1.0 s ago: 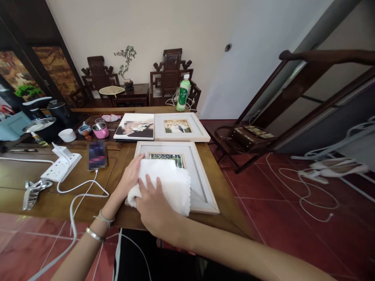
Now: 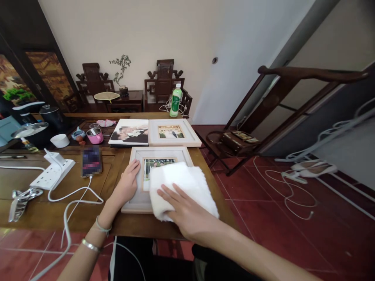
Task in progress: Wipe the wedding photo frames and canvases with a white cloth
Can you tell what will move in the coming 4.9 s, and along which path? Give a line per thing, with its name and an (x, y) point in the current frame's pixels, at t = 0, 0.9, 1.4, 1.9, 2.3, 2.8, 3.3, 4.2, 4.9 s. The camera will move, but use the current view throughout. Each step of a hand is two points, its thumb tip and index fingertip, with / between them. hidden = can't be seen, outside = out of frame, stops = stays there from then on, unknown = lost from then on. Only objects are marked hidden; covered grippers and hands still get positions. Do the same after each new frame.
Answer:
white cloth: (182, 190) (212, 193) (194, 158) (200, 178) (198, 193) (189, 162) (194, 162) (184, 151) (199, 193)
right hand: (179, 218)/(166, 216) (224, 221)/(208, 229) (206, 179)/(187, 176) (216, 202)/(196, 197) (216, 219)/(191, 212) (205, 185)/(183, 178) (210, 177)/(188, 171) (189, 160)/(175, 163) (224, 218)/(191, 209)

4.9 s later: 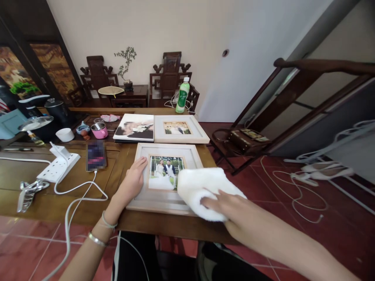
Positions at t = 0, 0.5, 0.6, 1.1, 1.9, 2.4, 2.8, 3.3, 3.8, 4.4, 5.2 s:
white cloth: (207, 191) (195, 156) (200, 168) (195, 167) (196, 197) (186, 152) (196, 202) (183, 150) (187, 190) (175, 164) (165, 152)
left hand: (140, 172)/(150, 162) (138, 172)/(150, 162) (139, 172)/(149, 163) (139, 173)/(150, 163) (139, 173)/(149, 162) (139, 170)/(150, 160) (140, 170)/(150, 160) (140, 170)/(150, 160) (146, 169)/(151, 160) (146, 168)/(150, 159) (148, 166)/(147, 149)
right hand: (234, 218)/(198, 207) (199, 173)/(180, 166) (206, 189)/(183, 182) (201, 186)/(179, 175) (207, 223)/(176, 213) (188, 168)/(172, 161) (211, 226)/(175, 220) (183, 165)/(167, 158) (202, 211)/(172, 207) (177, 183)/(158, 179) (159, 168)/(148, 164)

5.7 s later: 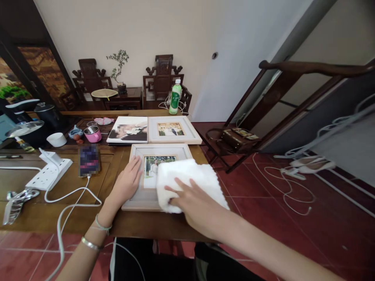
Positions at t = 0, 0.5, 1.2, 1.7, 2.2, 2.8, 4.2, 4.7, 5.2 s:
white cloth: (190, 186) (167, 188) (198, 159) (215, 193) (153, 142) (191, 146) (194, 180) (188, 171) (184, 163)
left hand: (142, 171)/(143, 159) (138, 172)/(143, 161) (136, 174)/(146, 164) stops
right hand: (193, 211)/(169, 207) (175, 214)/(152, 211) (202, 178)/(184, 175) (228, 221)/(200, 218) (159, 155)/(146, 155) (192, 154)/(182, 158) (206, 202)/(181, 196) (195, 191)/(172, 183) (187, 182)/(170, 176)

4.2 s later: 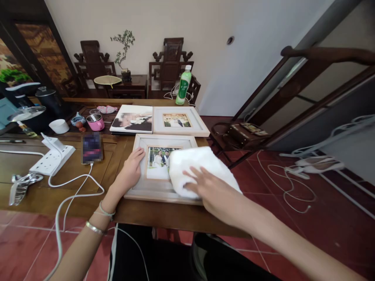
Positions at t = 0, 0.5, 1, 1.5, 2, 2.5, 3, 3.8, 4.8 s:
white cloth: (200, 172) (194, 163) (190, 155) (186, 166) (186, 161) (184, 161) (180, 163) (170, 141) (163, 149)
left hand: (137, 163)/(147, 153) (137, 165)/(148, 154) (137, 165)/(148, 154) (137, 165)/(148, 154) (137, 165)/(148, 154) (138, 165)/(148, 154) (137, 164)/(148, 154) (137, 164)/(147, 153) (144, 159)/(142, 142)
right hand: (211, 194)/(185, 187) (200, 183)/(176, 174) (192, 174)/(174, 168) (195, 185)/(172, 178) (190, 180)/(168, 173) (185, 178)/(165, 168) (183, 181)/(163, 176) (169, 156)/(153, 150) (155, 166)/(143, 159)

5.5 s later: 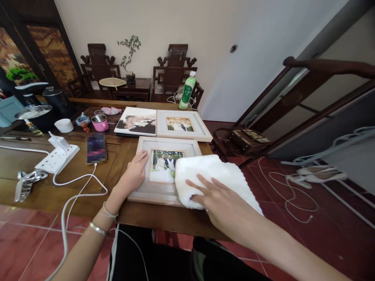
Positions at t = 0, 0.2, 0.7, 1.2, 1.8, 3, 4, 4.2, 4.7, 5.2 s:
white cloth: (213, 183) (191, 187) (219, 188) (214, 163) (214, 172) (205, 148) (210, 168) (222, 197) (220, 186) (171, 182)
right hand: (214, 208)/(188, 202) (183, 208)/(163, 198) (220, 216)/(197, 208) (219, 187)/(202, 185) (225, 195)/(204, 188) (211, 161)/(195, 160) (215, 187)/(194, 180) (235, 225)/(203, 216) (234, 211)/(209, 209) (171, 205)/(157, 202)

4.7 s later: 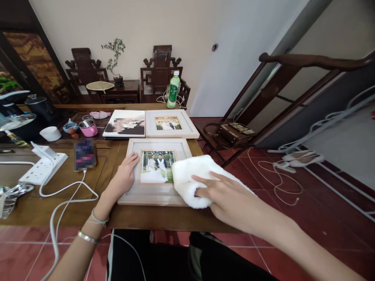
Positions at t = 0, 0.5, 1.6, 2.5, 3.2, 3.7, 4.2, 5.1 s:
white cloth: (205, 180) (159, 182) (182, 140) (177, 139) (179, 168) (178, 161) (175, 161) (172, 162)
right hand: (218, 203)/(197, 204) (160, 204)/(147, 203) (184, 152)/(171, 147) (177, 156)/(164, 149) (187, 187)/(165, 181) (179, 179)/(162, 176) (174, 178)/(158, 171) (173, 180)/(155, 174)

